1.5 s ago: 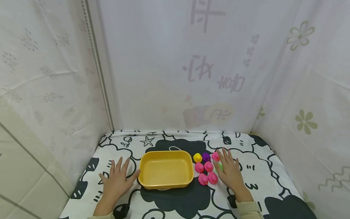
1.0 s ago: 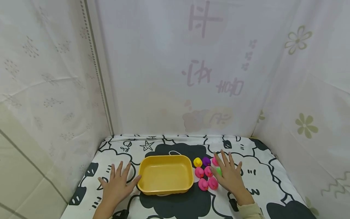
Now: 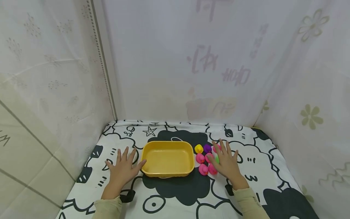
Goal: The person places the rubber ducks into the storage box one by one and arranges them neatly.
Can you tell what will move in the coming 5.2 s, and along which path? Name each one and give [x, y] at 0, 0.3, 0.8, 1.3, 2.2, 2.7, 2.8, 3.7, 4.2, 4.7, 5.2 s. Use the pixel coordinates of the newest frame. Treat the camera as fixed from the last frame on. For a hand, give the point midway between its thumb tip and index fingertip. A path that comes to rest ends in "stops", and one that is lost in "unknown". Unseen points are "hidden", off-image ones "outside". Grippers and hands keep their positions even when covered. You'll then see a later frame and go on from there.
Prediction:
yellow rubber duck: [199, 149] [199, 149] [198, 149] [199, 150] [175, 141] [157, 152] [156, 152] stops
left hand: [135, 156] [135, 146] [140, 145] stops
right hand: [207, 151] [203, 144] [195, 149] [194, 150] [171, 140] [152, 149] [151, 150] [147, 153] [147, 153] [148, 151] [159, 148]

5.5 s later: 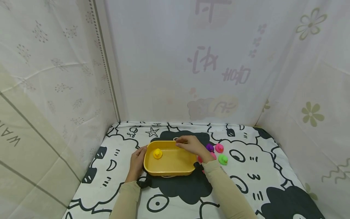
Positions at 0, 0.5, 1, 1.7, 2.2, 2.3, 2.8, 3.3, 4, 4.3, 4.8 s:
purple rubber duck: [210, 148] [210, 148] [209, 148] [209, 148] [209, 148] [209, 148] [208, 146] [206, 142] [195, 139] [188, 139] [173, 145]
right hand: [172, 144] [199, 140] [207, 147] [207, 149] [206, 149] [206, 149] [205, 147] [202, 143] [192, 139] [184, 139] [169, 146]

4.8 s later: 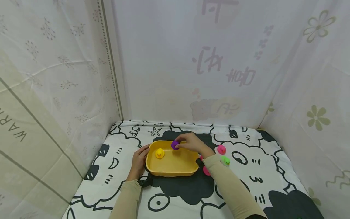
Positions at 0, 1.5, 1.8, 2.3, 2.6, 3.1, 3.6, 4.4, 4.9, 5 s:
purple rubber duck: [176, 145] [169, 155] stops
right hand: [171, 145] [164, 155] [164, 155] [163, 154] [164, 154] [175, 146] [198, 140] [219, 148] stops

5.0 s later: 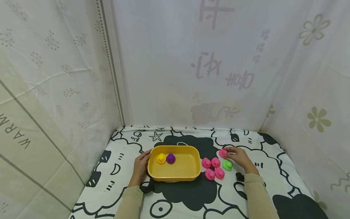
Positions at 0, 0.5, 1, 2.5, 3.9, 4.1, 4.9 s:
pink rubber duck: [223, 153] [223, 153] [223, 153] [218, 147] [184, 153] [182, 156] [180, 157]
right hand: [221, 153] [221, 153] [221, 153] [214, 147] [180, 152] [177, 155] [174, 156]

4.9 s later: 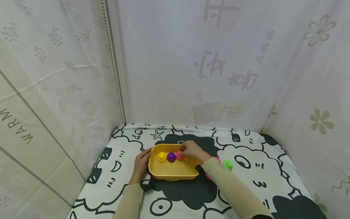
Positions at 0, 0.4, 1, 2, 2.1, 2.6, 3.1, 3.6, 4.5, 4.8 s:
right hand: [175, 155] [176, 156] [176, 155] [179, 150] [181, 149] [206, 152] [223, 162] [224, 164] [226, 164] [227, 164]

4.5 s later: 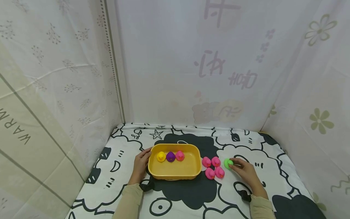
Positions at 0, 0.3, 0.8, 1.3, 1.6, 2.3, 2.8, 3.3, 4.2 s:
green rubber duck: [228, 164] [229, 163] [228, 161] [220, 151] [211, 146] [193, 149] [189, 153] stops
right hand: [226, 164] [227, 163] [225, 160] [217, 152] [209, 147] [189, 149] [184, 154] stops

